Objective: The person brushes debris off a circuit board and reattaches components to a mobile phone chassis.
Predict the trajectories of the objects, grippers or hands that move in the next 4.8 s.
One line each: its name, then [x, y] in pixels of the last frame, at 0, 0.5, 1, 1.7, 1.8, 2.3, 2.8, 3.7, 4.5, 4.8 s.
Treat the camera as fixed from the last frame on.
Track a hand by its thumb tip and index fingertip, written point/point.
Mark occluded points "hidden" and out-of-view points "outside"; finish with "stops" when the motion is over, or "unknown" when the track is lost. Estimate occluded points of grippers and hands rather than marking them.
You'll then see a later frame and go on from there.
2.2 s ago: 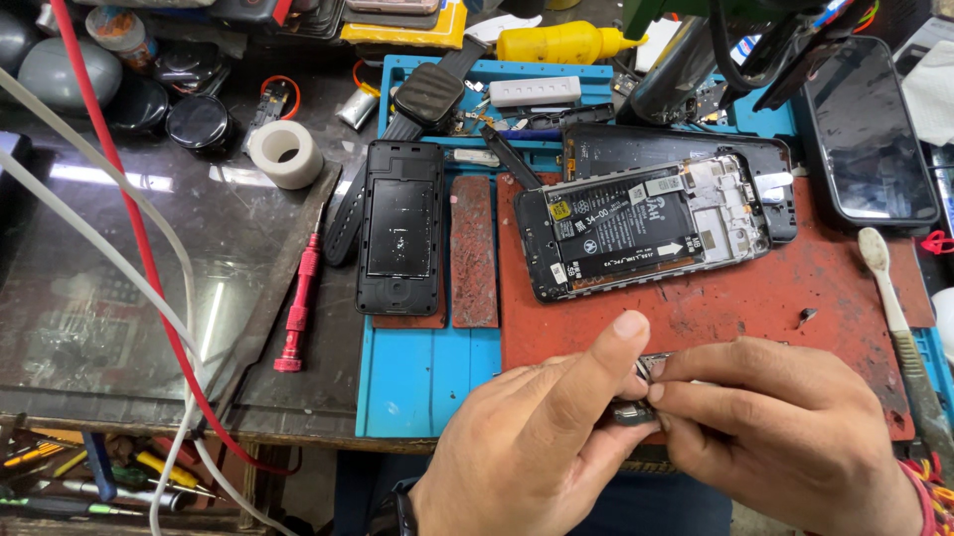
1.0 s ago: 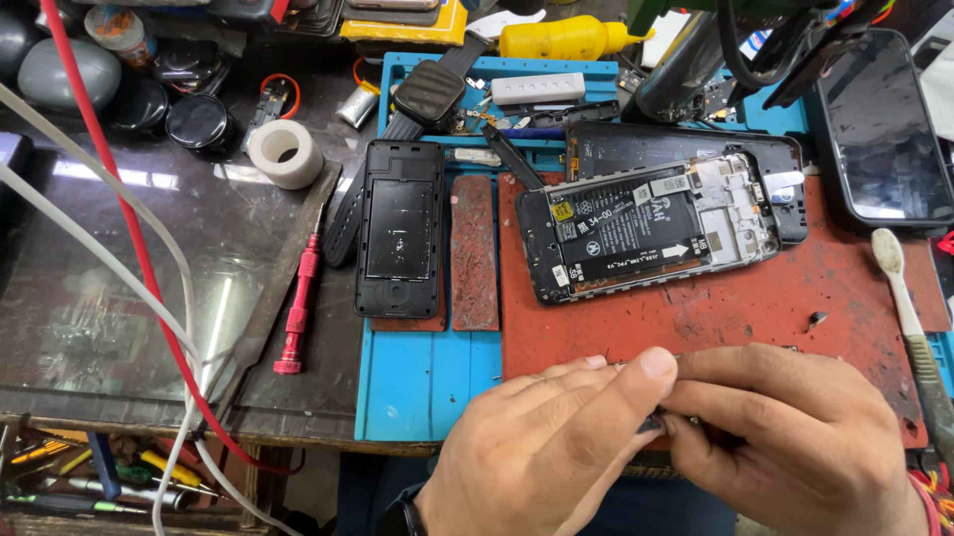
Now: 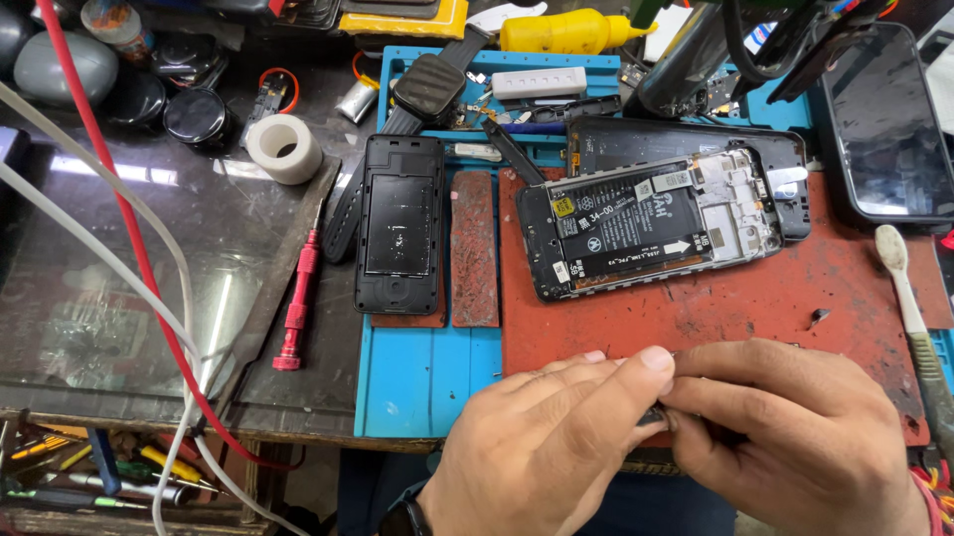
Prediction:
phone circuit board: [654, 414] [647, 394] [642, 395] [649, 391] [649, 395] [651, 407] [647, 407] [648, 407] [659, 418] [658, 419]
left hand: [655, 429]/[642, 353] [651, 428]/[608, 309] [656, 431]/[606, 310] [657, 416]/[630, 352] [663, 427]/[631, 384] [622, 423]/[637, 389] [620, 422]/[632, 387] [622, 419]/[636, 384] [627, 425]/[638, 395] [625, 418]/[635, 391]
right hand: [679, 398]/[680, 380] [677, 401]/[672, 384] [680, 401]/[666, 392] [689, 422]/[669, 387] [692, 423]/[672, 392] [678, 421]/[673, 406] [679, 427]/[673, 405] [684, 427]/[673, 401] [680, 442]/[679, 416] [670, 465]/[674, 416]

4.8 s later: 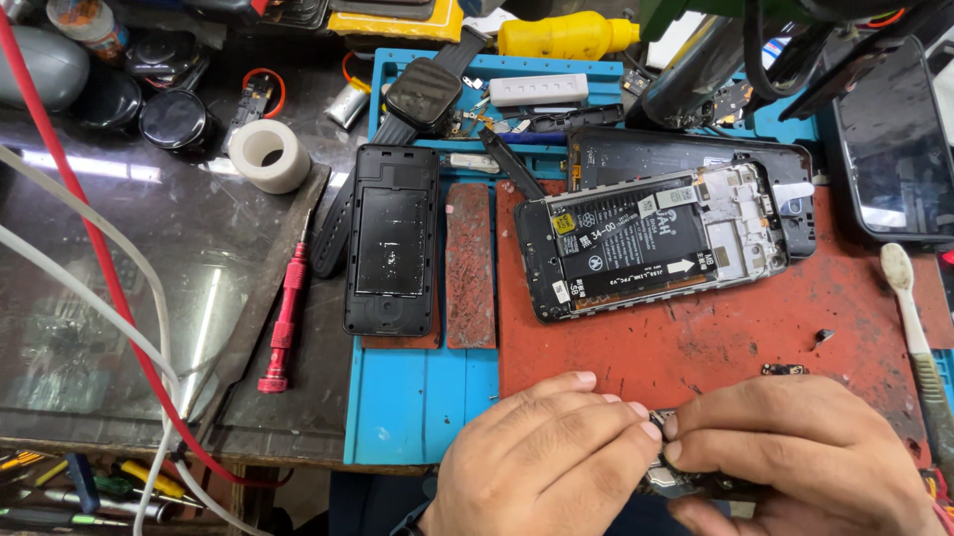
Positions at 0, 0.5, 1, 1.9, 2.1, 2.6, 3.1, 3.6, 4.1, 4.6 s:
phone circuit board: [668, 454] [664, 456] [667, 459] [677, 409] [675, 405] [673, 409] [662, 402] [661, 407] [679, 458] [652, 454]
tiny black camera module: [823, 337] [823, 337] [823, 337] [823, 337] [836, 331] [881, 343] [750, 390] [731, 403] [770, 400] [744, 416]
left hand: [636, 458]/[647, 429] [641, 446]/[650, 423] [649, 463]/[655, 435] [649, 437]/[636, 367] [650, 429]/[632, 345] [647, 437]/[621, 348] [632, 422]/[616, 330] [640, 421]/[624, 320] [613, 455]/[640, 437] [604, 461]/[636, 463]
right hand: [678, 497]/[684, 449] [686, 464]/[688, 451] [658, 475]/[679, 456] [872, 330]/[890, 305] [844, 351]/[856, 309] [893, 360]/[891, 324] [762, 418]/[764, 381] [748, 425]/[745, 402] [793, 423]/[796, 405] [748, 435]/[766, 380]

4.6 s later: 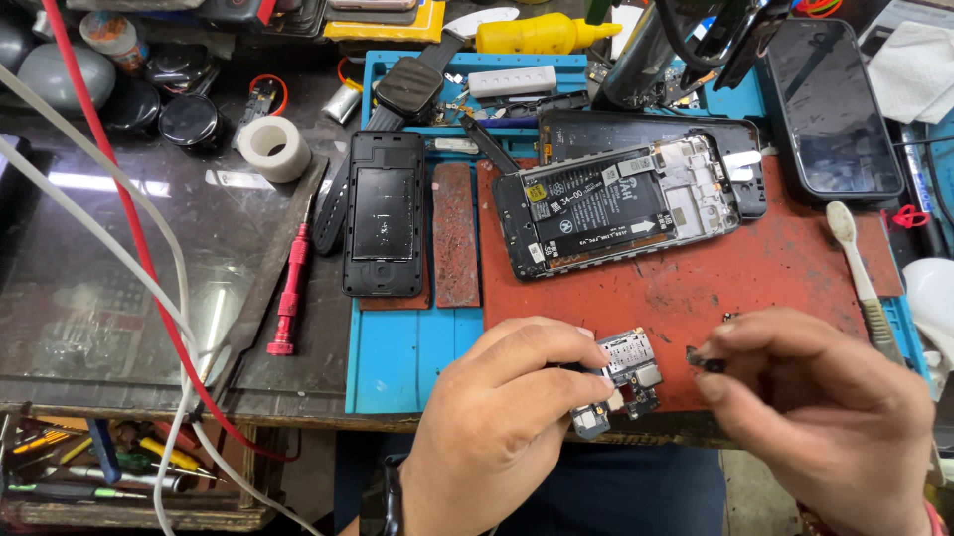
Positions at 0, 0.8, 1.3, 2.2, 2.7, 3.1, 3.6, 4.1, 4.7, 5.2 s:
phone circuit board: [617, 381] [629, 414] [630, 411] [631, 410] [630, 408] [638, 411] [630, 378] [611, 358] [612, 360] [609, 366]
tiny black camera module: [707, 362] [649, 411] [651, 409] hidden hidden hidden hidden hidden hidden hidden
left hand: [579, 395]/[601, 385] [590, 423]/[627, 405] [586, 420]/[620, 411] [588, 418]/[617, 408] [585, 416]/[616, 402] [598, 406]/[615, 381] [594, 403]/[607, 341] [594, 388]/[611, 338] [591, 392]/[613, 342] [598, 393]/[611, 348]
right hand: [713, 382]/[724, 330] [670, 427]/[678, 397] [690, 430]/[667, 401] [687, 427]/[688, 386] [677, 440]/[672, 382] [657, 421]/[689, 391] [671, 391]/[726, 326] [650, 384]/[653, 342] [651, 384]/[647, 349] [644, 399]/[649, 361]

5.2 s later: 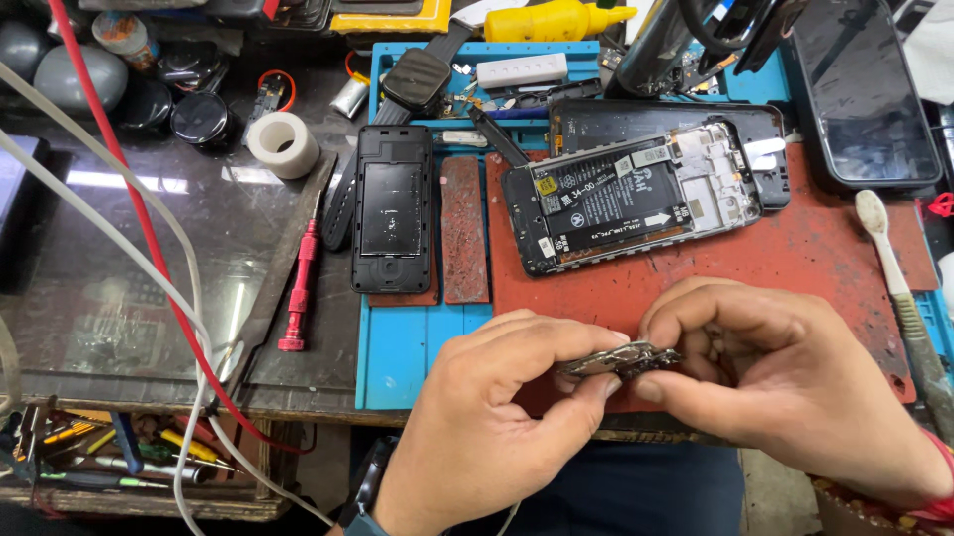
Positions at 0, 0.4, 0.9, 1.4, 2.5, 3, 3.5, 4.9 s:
phone circuit board: [619, 360] [623, 362] [625, 347] [645, 351] [627, 361] [627, 361] [627, 359] [612, 324]
small black component with flex connector: [778, 314] [778, 314] [778, 314] [769, 308] [728, 315] [694, 369] [695, 345] [661, 359]
left hand: [606, 389]/[619, 343] [610, 391]/[622, 342] [610, 376]/[615, 324] [603, 381]/[643, 355] [586, 378]/[614, 365] [589, 381]/[611, 370] [590, 377]/[608, 366] [593, 318]/[604, 263]
right hand: [655, 394]/[661, 355] [652, 390]/[662, 363] [889, 287]/[890, 281] [788, 323]/[788, 292] [749, 326]/[744, 307] [714, 375]/[715, 351] [712, 360]/[710, 341] [681, 370]/[678, 344]

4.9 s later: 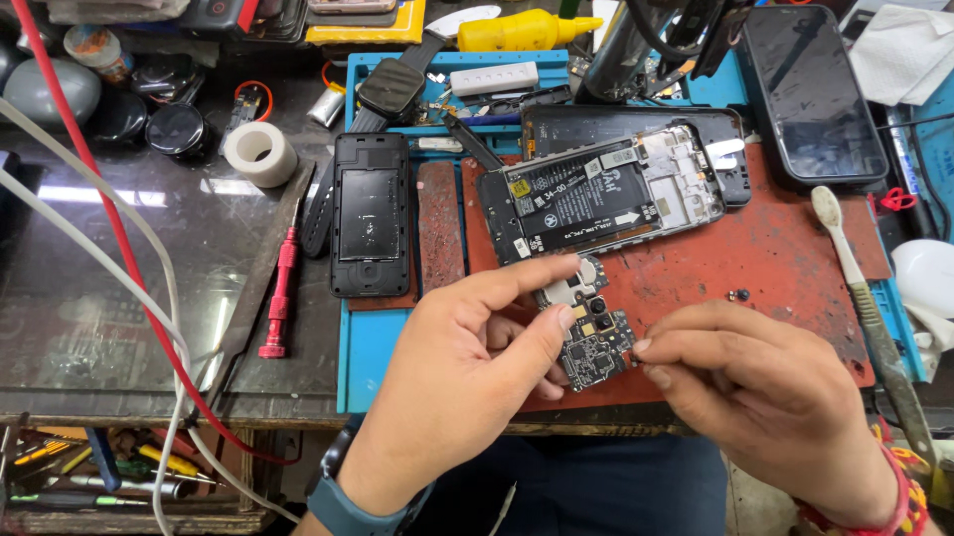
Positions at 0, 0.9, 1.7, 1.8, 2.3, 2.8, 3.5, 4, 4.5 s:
phone circuit board: [587, 325] [585, 337] [584, 343] [585, 343] [581, 344] [597, 356] [571, 302] [612, 337] [613, 351]
small black component with flex connector: [637, 357] [619, 372] [619, 383] [619, 384] [607, 387] [630, 396] hidden hidden hidden
small black camera piece with connector: [738, 295] [738, 295] [738, 295] [738, 295] [738, 295] [738, 295] [738, 295] [754, 296] [718, 299]
left hand: [568, 319]/[578, 266] [570, 310]/[587, 283] [566, 307]/[584, 290] [565, 308]/[584, 290] [565, 305]/[580, 285] [574, 309]/[589, 305] [539, 299]/[548, 240] [580, 371]/[601, 353] [579, 391]/[601, 370]
right hand: [656, 368]/[652, 343] [641, 389]/[631, 362] [640, 393]/[632, 370] [637, 392]/[630, 372] [615, 394]/[617, 372] [640, 384]/[647, 376] [747, 299]/[768, 273] [762, 308]/[757, 286] [736, 323]/[735, 299]

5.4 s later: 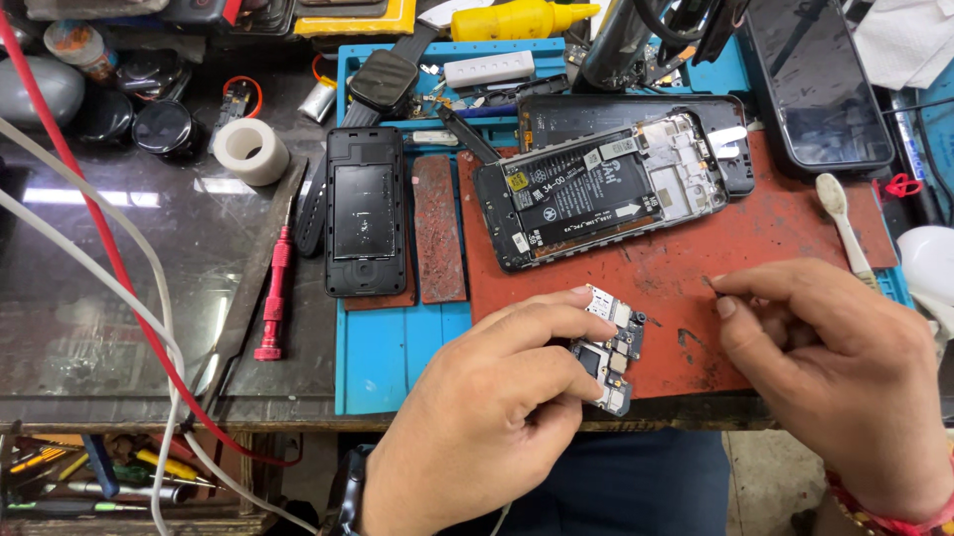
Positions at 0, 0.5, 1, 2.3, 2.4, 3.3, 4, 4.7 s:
phone circuit board: [607, 350] [608, 354] [612, 354] [618, 354] [610, 348] [579, 325] [590, 348] [569, 358]
small black camera piece with connector: [714, 287] [717, 300] [716, 305] [716, 308] [717, 308] [720, 309] [651, 349] [577, 349]
left hand: [571, 401]/[584, 398] [571, 403]/[577, 404] [572, 402]/[581, 403] [579, 402]/[604, 368] [578, 385]/[591, 335] [565, 314]/[551, 277] [569, 345]/[578, 286] [538, 364]/[576, 315]
right hand: [728, 303]/[729, 281] [734, 320]/[734, 291] [719, 323]/[726, 297] [729, 320]/[732, 300] [728, 320]/[732, 300] [730, 320]/[741, 298] [667, 361]/[671, 339] [609, 368]/[611, 341]

